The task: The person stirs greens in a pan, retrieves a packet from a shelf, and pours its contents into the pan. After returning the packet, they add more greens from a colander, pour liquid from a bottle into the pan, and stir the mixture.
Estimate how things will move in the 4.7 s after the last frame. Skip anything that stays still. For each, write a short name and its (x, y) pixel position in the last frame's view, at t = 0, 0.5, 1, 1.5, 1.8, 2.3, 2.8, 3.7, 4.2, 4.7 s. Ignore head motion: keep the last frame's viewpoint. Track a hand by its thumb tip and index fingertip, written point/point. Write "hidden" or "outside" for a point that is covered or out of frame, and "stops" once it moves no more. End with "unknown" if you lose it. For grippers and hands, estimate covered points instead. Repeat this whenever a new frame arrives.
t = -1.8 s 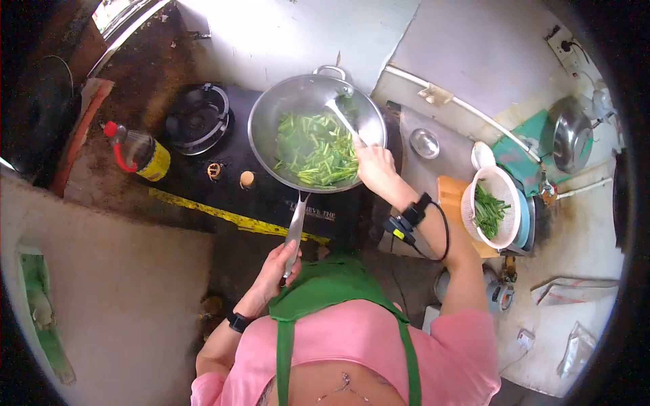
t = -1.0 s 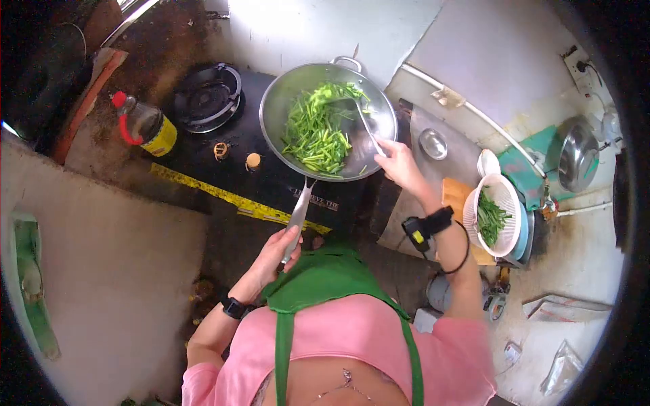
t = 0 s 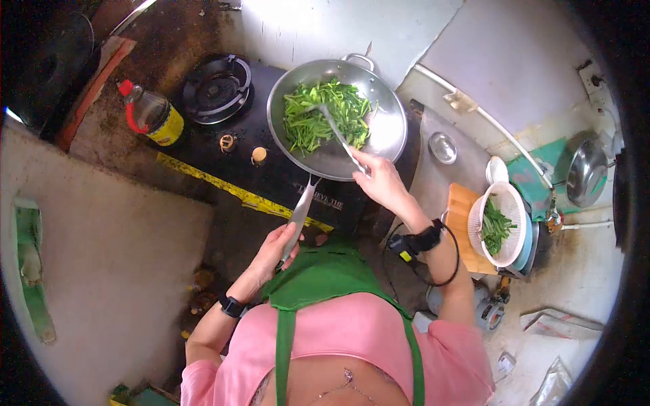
metal spatula: (337, 132) (345, 123) (359, 112) (371, 168) (365, 115) (355, 161) (371, 157) (390, 149) (356, 149) (378, 169)
left hand: (292, 222)/(300, 240) (293, 223)/(300, 240) (279, 229)/(295, 237) (266, 285)/(273, 278) (270, 280)/(277, 276) (261, 292)/(266, 286) (262, 290)/(269, 286) (256, 304)/(260, 298) (280, 329)/(282, 324) (288, 369)/(289, 365)
right hand: (363, 175)/(356, 149) (366, 161)/(360, 138) (370, 146)/(365, 124) (398, 207)/(386, 179) (370, 151)/(368, 131) (383, 201)/(371, 177) (398, 199)/(386, 173) (398, 191)/(394, 164) (371, 194)/(369, 167) (275, 311)/(260, 304)

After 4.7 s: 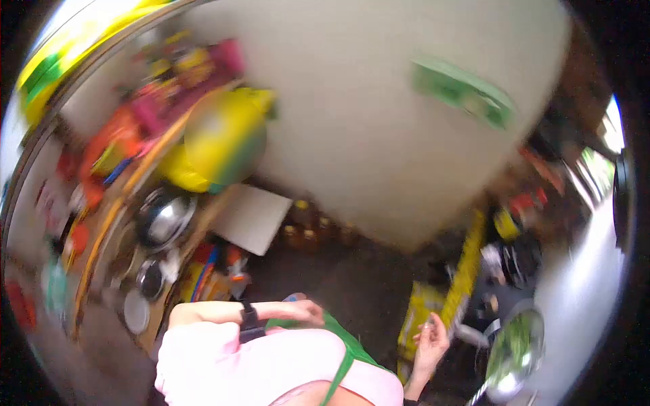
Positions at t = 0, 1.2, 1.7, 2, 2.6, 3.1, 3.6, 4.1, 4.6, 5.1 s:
metal spatula: (485, 389) (485, 389) (485, 389) (485, 389) (485, 389) (485, 389) (498, 371) (487, 394) (489, 395) (492, 399)
oyster sauce bottle with yellow and green label: hidden (167, 65) (214, 76) (384, 249) (481, 342) (525, 312) (551, 298) (556, 308) (557, 304) (548, 312)
yellow bottle cap: hidden (175, 33) (248, 42) (437, 237) (500, 365) (547, 383) hidden hidden hidden hidden
left hand: (321, 325)/(318, 324) (221, 266)/(225, 269) (215, 163)/(211, 118) (341, 275)/(382, 245) (454, 334)/(482, 323) (519, 301)/(515, 313) (546, 294)/(546, 296) (551, 305)/(551, 306) (552, 302)/(552, 302) (542, 313)/(544, 312)
right hand: (426, 327)/(432, 315) (163, 36)/(168, 34) (233, 47)/(242, 43) (411, 224)/(429, 221) (515, 362)/(502, 369) (555, 380)/(548, 379) (478, 389)/(485, 391) outside outside outside

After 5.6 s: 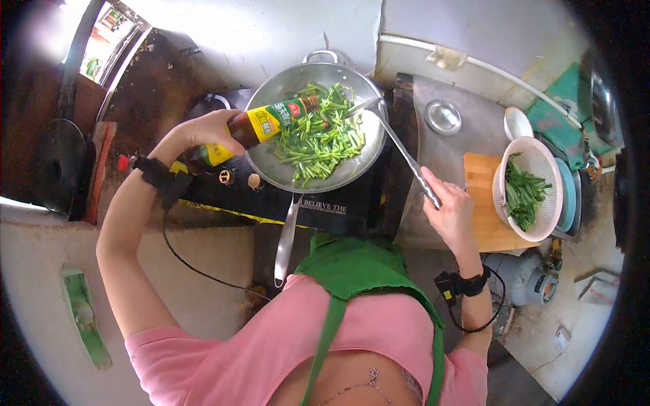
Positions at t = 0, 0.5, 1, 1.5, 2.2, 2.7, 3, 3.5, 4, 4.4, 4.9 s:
metal spatula: (396, 140) (391, 140) (389, 144) (398, 137) (345, 117) (359, 141) (367, 156) stops
oyster sauce bottle with yellow and green label: (250, 129) (231, 154) (229, 116) (245, 121) (243, 138) (226, 139) (213, 173) (261, 323) outside outside outside
yellow bottle cap: hidden hidden hidden hidden hidden hidden hidden (240, 313) outside outside outside
left hand: (241, 154)/(248, 126) (219, 182)/(225, 150) (224, 140)/(227, 118) (239, 146)/(246, 118) (240, 164)/(246, 137) (208, 162)/(243, 154) (192, 209)/(238, 189) (265, 367)/(276, 321) outside/(254, 402) outside outside
right hand: (430, 197)/(425, 168) (429, 197)/(422, 167) (423, 198)/(417, 169) (429, 197)/(425, 166) (381, 179)/(376, 147) (391, 191)/(385, 161) (383, 149)/(386, 128) (236, 318)/(225, 304) outside outside outside

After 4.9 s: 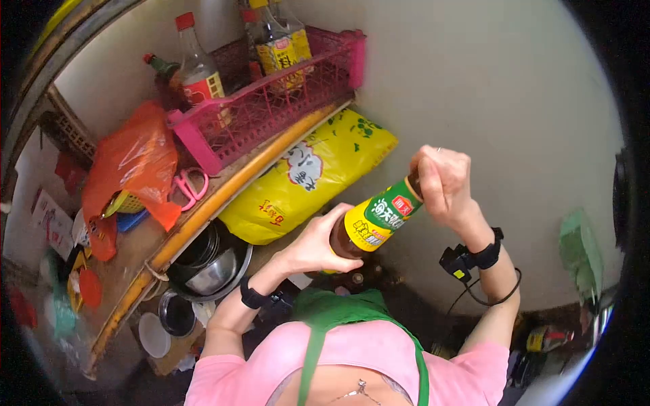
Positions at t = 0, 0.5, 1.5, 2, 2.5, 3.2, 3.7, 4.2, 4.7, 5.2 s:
oyster sauce bottle with yellow and green label: (375, 220) (440, 38) (227, 54) (261, 60) hidden hidden hidden hidden hidden hidden
yellow bottle cap: (506, 225) (546, 30) (212, 2) hidden hidden hidden hidden hidden hidden hidden
left hand: (359, 265)/(360, 216) (375, 94)/(348, 7) (245, 313)/(242, 308) (308, 271)/(305, 283) (410, 353)/(410, 350) outside outside stops
right hand: (420, 165)/(424, 173) (472, 11)/outside (201, 32)/(214, 18) (376, 222)/(381, 224) outside unknown

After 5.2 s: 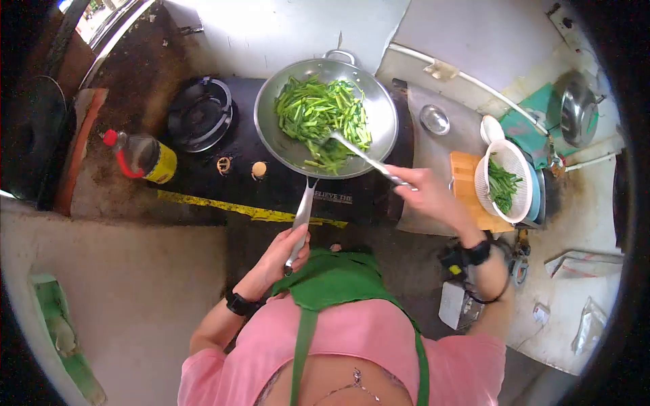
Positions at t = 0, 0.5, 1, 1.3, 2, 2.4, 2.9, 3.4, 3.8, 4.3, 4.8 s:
metal spatula: (361, 153) (371, 112) (353, 156) (317, 95) (398, 175) (352, 111) (386, 164) (316, 130) (400, 146) (316, 119) (319, 122)
right hand: (400, 188)/(386, 165) (387, 149)/(381, 128) (388, 189)/(372, 164) (350, 140)/(341, 114) (435, 216)/(422, 189) (365, 146)/(362, 127) (433, 204)/(418, 177) (348, 168)/(341, 147) (461, 169)/(440, 152) (340, 153)/(331, 141) (348, 153)/(343, 136)

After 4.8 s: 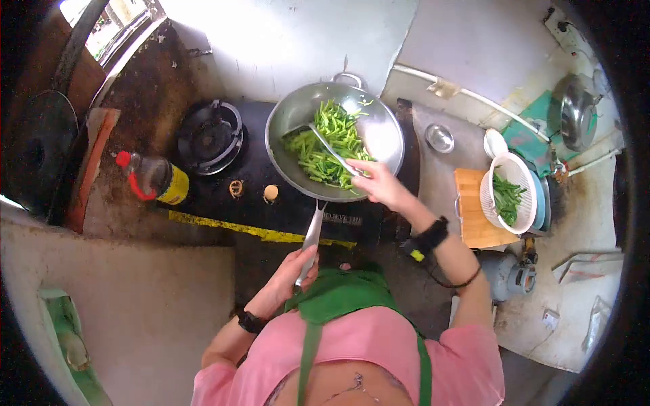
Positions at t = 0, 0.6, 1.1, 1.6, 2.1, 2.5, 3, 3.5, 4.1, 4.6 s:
metal spatula: (329, 147) (326, 146) (343, 122) (400, 191) (350, 148) (365, 156) (388, 178) (346, 145) (354, 152) (380, 171)
right hand: (358, 176)/(352, 160) (351, 167)/(342, 159) (369, 164)/(362, 139) (437, 226)/(426, 207) (374, 187)/(368, 168) (386, 191)/(382, 171) (422, 214)/(411, 192) (366, 188)/(364, 168) (374, 189)/(372, 170) (406, 210)/(402, 190)

